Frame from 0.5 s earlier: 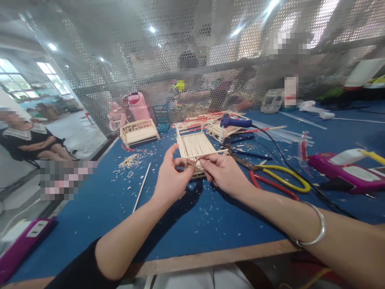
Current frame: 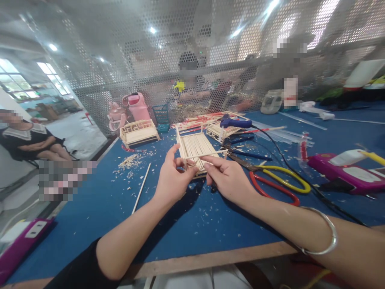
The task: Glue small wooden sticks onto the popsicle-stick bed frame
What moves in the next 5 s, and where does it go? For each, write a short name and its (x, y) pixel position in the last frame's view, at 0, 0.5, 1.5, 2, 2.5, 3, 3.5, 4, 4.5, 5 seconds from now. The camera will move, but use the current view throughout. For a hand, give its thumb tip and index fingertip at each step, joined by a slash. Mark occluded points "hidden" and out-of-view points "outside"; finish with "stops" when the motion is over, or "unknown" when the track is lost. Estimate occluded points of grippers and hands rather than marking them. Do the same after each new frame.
popsicle-stick bed frame: (197, 149) (198, 149) (200, 151) (203, 159) (203, 159) (197, 151) (197, 148) stops
left hand: (199, 168)/(180, 145) (198, 166)/(182, 145) (116, 161)/(118, 165) (224, 250)/(218, 198) outside/(276, 251) (172, 152)/(174, 154) (190, 172)/(187, 170) (194, 170)/(191, 173) (197, 168)/(194, 170) (196, 167)/(196, 170)
right hand: (205, 164)/(196, 159) (198, 159)/(193, 161) (202, 166)/(197, 163) (237, 254)/(225, 188) (274, 170)/(221, 158) (202, 166)/(201, 168) (200, 163)/(199, 165) (199, 162)/(198, 167) stops

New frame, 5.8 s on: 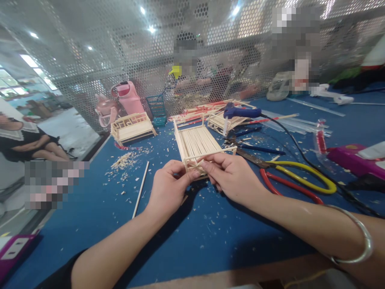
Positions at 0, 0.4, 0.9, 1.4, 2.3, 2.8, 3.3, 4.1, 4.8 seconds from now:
left hand: (198, 171)/(195, 177) (198, 165)/(198, 169) (196, 166)/(196, 172) (197, 167)/(197, 170) (198, 169)/(198, 169) (193, 166)/(192, 156) (161, 153)/(163, 158) (180, 168)/(187, 170) (194, 175)/(194, 176)
right hand: (201, 162)/(194, 167) (201, 162)/(194, 167) (203, 167)/(200, 170) (209, 164)/(198, 161) (195, 164)/(197, 166) (206, 154)/(209, 157) (206, 156)/(211, 162) (200, 161)/(203, 166) (202, 160)/(201, 164)

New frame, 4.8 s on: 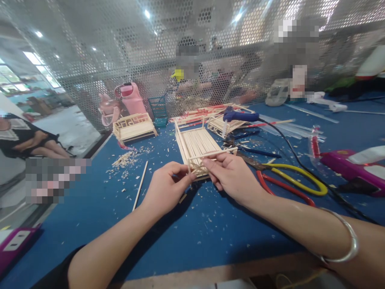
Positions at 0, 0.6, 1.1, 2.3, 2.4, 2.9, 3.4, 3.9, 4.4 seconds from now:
left hand: (194, 174)/(193, 176) (162, 160)/(163, 161) (216, 256)/(233, 240) (191, 181)/(167, 141) (199, 178)/(172, 142) (198, 168)/(173, 141) (199, 167)/(176, 142) (199, 166)/(181, 146) (198, 166)/(181, 146)
right hand: (201, 160)/(201, 164) (209, 162)/(213, 168) (209, 257)/(209, 286) (218, 183)/(202, 166) (207, 172)/(197, 156) (203, 170)/(192, 160) (198, 165)/(196, 167) (198, 165)/(195, 168) (196, 163)/(197, 170)

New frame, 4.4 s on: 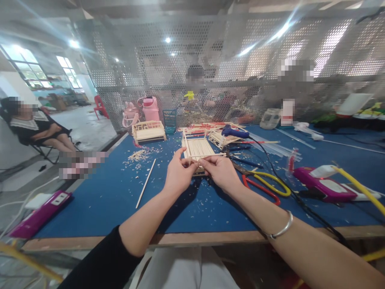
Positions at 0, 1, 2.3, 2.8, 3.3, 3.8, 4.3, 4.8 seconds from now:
left hand: (198, 163)/(187, 148) (197, 167)/(184, 144) (197, 166)/(182, 143) (197, 165)/(182, 144) (200, 162)/(182, 143) (185, 166)/(178, 143) (184, 165)/(178, 145) (223, 245)/(235, 246)
right hand: (197, 160)/(198, 166) (201, 165)/(200, 166) (200, 164)/(198, 166) (203, 164)/(198, 162) (200, 159)/(199, 163) (209, 164)/(201, 160) (206, 161)/(210, 169) (244, 257)/(234, 219)

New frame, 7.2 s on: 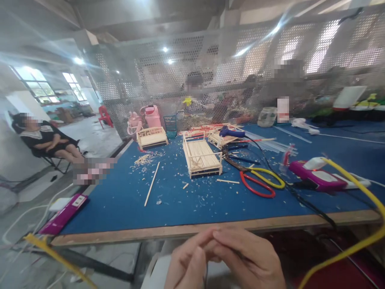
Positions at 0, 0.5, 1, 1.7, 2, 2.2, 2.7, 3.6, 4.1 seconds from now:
popsicle-stick bed frame: (200, 156) (200, 156) (200, 156) (200, 154) (193, 154) (191, 153) (194, 151) stops
right hand: (218, 247)/(210, 239) (228, 233)/(225, 252) (224, 242)/(230, 267) (219, 169)/(216, 165) (205, 170)/(204, 171) (198, 169)/(198, 171) (204, 168)/(203, 166) (213, 163)/(210, 157) (210, 175)/(202, 176)

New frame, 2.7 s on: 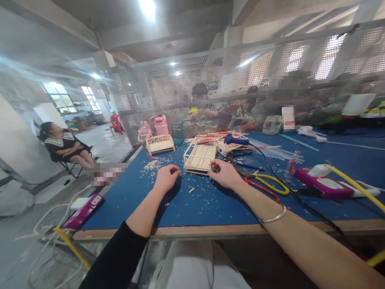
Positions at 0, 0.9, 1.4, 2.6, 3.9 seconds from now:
left hand: (179, 171)/(180, 172) (178, 167)/(176, 170) (169, 170)/(175, 167) (172, 171)/(178, 169) (170, 154)/(175, 151)
right hand: (210, 173)/(209, 171) (219, 168)/(215, 162) (216, 179)/(208, 180) (216, 179)/(212, 183) (220, 164)/(221, 167)

